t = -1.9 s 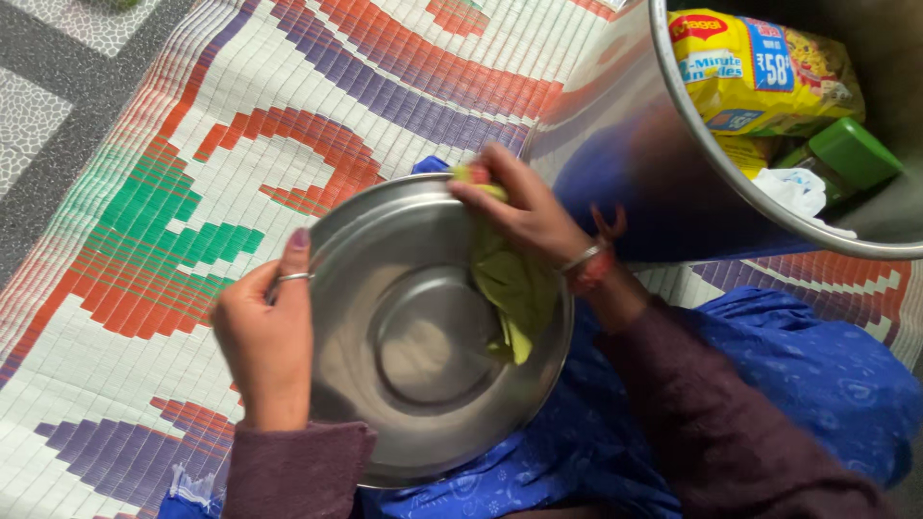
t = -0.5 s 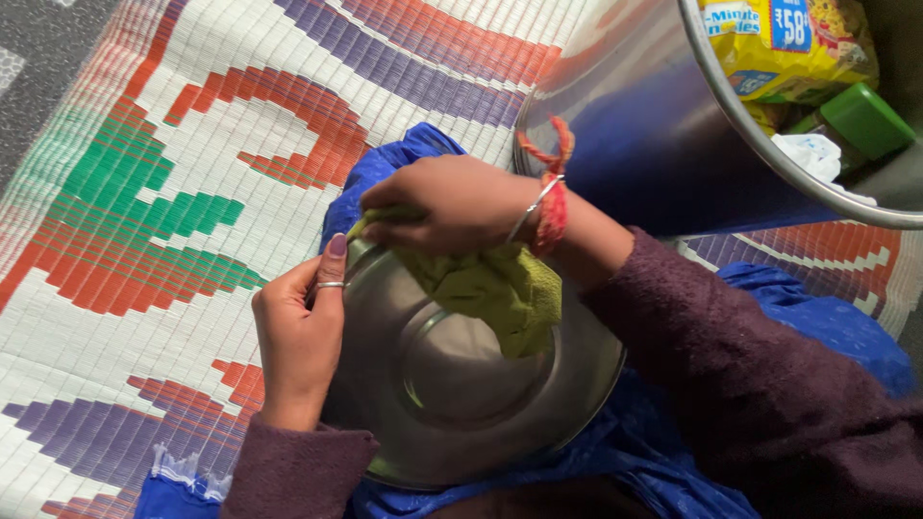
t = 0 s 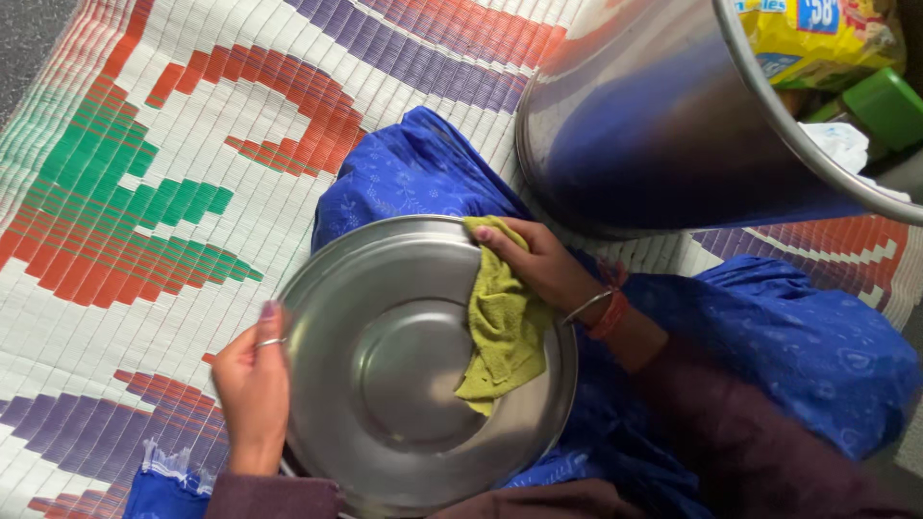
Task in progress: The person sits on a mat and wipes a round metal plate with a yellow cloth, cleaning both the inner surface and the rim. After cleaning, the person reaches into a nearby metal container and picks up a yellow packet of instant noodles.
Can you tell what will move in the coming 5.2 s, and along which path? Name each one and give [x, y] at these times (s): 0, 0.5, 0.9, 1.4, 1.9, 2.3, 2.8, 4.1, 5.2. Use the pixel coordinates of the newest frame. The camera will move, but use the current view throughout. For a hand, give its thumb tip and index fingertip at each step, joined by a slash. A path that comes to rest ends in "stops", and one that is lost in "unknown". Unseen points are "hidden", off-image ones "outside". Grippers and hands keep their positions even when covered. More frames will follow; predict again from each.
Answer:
round steel plate: [427, 369] [485, 370] [450, 376] [459, 372] [479, 386] [460, 373] [460, 368] [465, 396] [468, 395]
yellow-green cloth: [503, 320] [506, 289] [529, 312] [516, 306] [530, 314] [578, 361] [564, 304] [530, 311] [534, 310]
left hand: [268, 308]/[290, 354] [390, 244]/[415, 263] [342, 279]/[358, 307] [372, 261]/[373, 285] [415, 271]/[407, 295] [365, 274]/[374, 296] [378, 256]/[390, 280] [430, 242]/[426, 256] [424, 246]/[419, 263]
right hand: [480, 235]/[461, 240] [416, 240]/[409, 236] [487, 232]/[470, 239] [477, 218]/[476, 206] [493, 251]/[467, 241] [585, 294]/[575, 275] [515, 226]/[496, 217] [464, 252]/[440, 230] [472, 252]/[445, 233]

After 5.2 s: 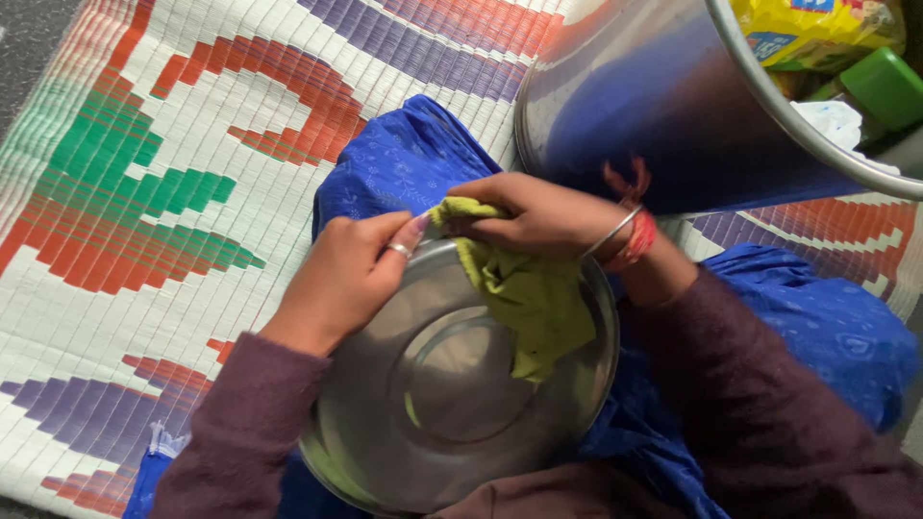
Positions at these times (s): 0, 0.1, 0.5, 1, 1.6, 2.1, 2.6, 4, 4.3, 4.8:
round steel plate: [461, 372] [457, 375] [421, 371] [451, 372] [439, 367] [456, 371] [415, 369] [441, 355] [443, 360] [448, 360]
yellow-green cloth: [528, 291] [521, 301] [553, 381] [520, 296] [557, 393] [522, 303] [527, 363] [555, 335] [522, 292] [566, 427]
left hand: [418, 225]/[413, 243] [403, 236]/[394, 256] [329, 250]/[329, 273] [391, 229]/[384, 251] [361, 237]/[357, 251] [376, 243]/[368, 263] [284, 288]/[298, 316] [395, 214]/[382, 232] [393, 219]/[374, 246] [401, 222]/[385, 245]
right hand: [467, 234]/[440, 216] [470, 241]/[450, 230] [550, 309]/[532, 302] [471, 230]/[451, 220] [577, 321]/[560, 298] [494, 227]/[475, 199] [527, 282]/[521, 272] [540, 256]/[534, 250] [471, 225]/[471, 234] [593, 352]/[578, 340]

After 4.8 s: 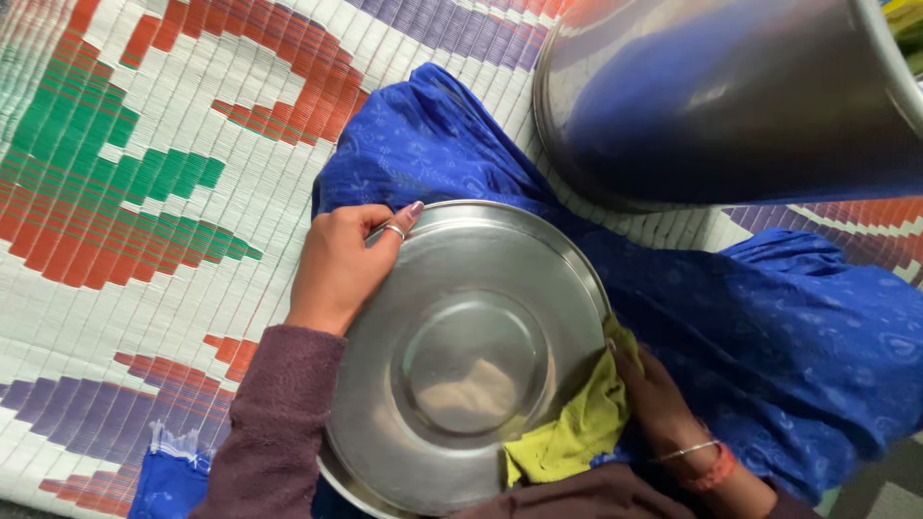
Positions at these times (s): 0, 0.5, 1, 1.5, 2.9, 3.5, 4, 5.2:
round steel plate: [464, 360] [459, 359] [467, 360] [481, 348] [482, 326] [461, 262] [453, 263] [470, 250]
yellow-green cloth: [583, 421] [545, 289] [578, 375] [543, 269] [553, 300] [436, 254] [550, 297] [489, 315]
left hand: [412, 209]/[393, 233] [405, 203]/[383, 231] [400, 210]/[382, 231] [411, 198]/[401, 229] [369, 209]/[371, 245] [290, 283]/[328, 291] [295, 265]/[330, 275] [311, 246]/[350, 260]
right hand: [614, 345]/[597, 330] [500, 211]/[488, 213] [598, 300]/[579, 294] [467, 196]/[457, 192] [502, 353]/[523, 263] [388, 268]/[377, 183] [521, 343]/[516, 271] [488, 390]/[465, 332]

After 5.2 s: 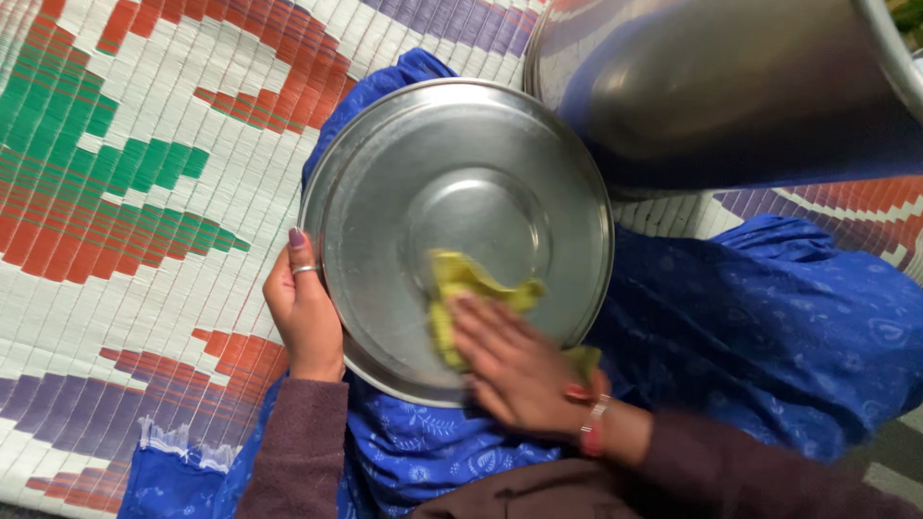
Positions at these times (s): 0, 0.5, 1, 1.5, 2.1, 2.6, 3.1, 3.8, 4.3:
yellow-green cloth: [479, 306] [439, 160] [519, 259] [401, 196] [483, 272] [505, 128] [383, 217] [536, 268] [440, 252]
right hand: [478, 380]/[455, 323] [406, 214]/[405, 153] [515, 330]/[501, 283] [388, 276]/[373, 218] [470, 339]/[455, 288] [473, 170]/[484, 118] [380, 293]/[359, 235] [576, 333]/[538, 305] [456, 310]/[447, 292]

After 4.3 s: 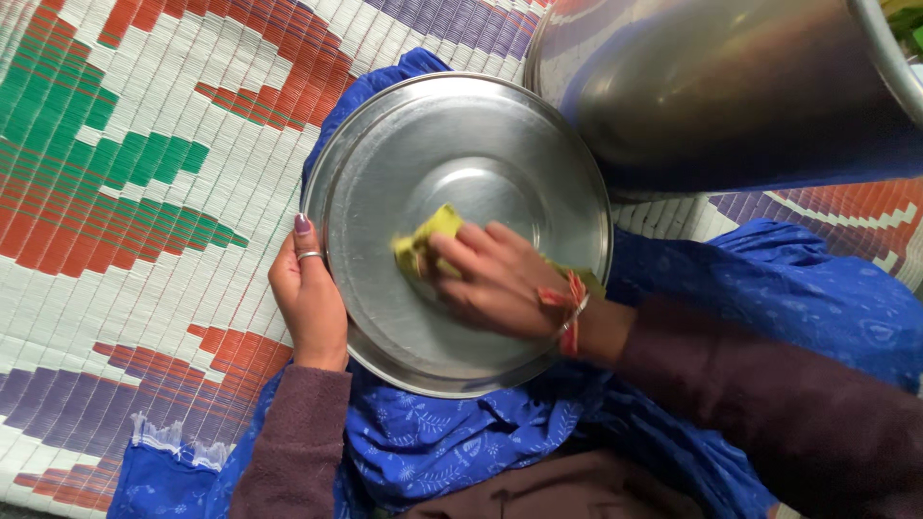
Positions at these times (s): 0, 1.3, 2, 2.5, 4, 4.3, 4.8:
yellow-green cloth: [438, 248] [426, 280] [479, 215] [460, 322] [458, 212] [428, 235] [491, 335]
left hand: [299, 221]/[335, 243] [303, 217]/[332, 253] [306, 219]/[340, 245] [306, 221]/[334, 257] [305, 217]/[328, 260] [306, 218]/[334, 257] [306, 217]/[347, 232]
right hand: [453, 305]/[445, 288] [433, 334]/[407, 296] [445, 163]/[442, 91] [445, 350]/[379, 314] [440, 225]/[390, 158] [376, 240]/[358, 157] [518, 386]/[459, 371]

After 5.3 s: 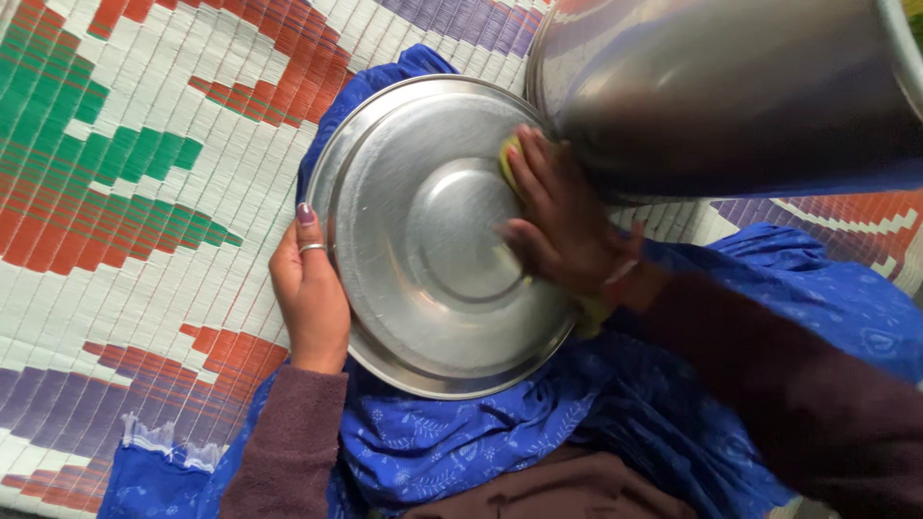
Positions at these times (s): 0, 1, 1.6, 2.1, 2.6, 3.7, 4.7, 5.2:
round steel plate: [456, 236] [460, 245] [457, 240] [457, 238] [455, 241] [457, 240] [374, 47] [398, 205]
yellow-green cloth: [542, 211] [557, 257] [573, 311] [455, 311] [483, 259] [581, 296] [550, 202] [679, 94]
left hand: [303, 216]/[345, 231] [304, 228]/[342, 248] [297, 226]/[339, 238] [295, 227]/[338, 228] [298, 226]/[340, 232] [302, 224]/[331, 258] outside/[98, 109] outside
right hand: [509, 231]/[510, 149] [511, 206]/[556, 140] [546, 339]/[578, 272] [452, 366]/[406, 307] [409, 216]/[380, 142] [607, 211]/[599, 187] [664, 61]/[619, 47] [703, 5]/[678, 93]

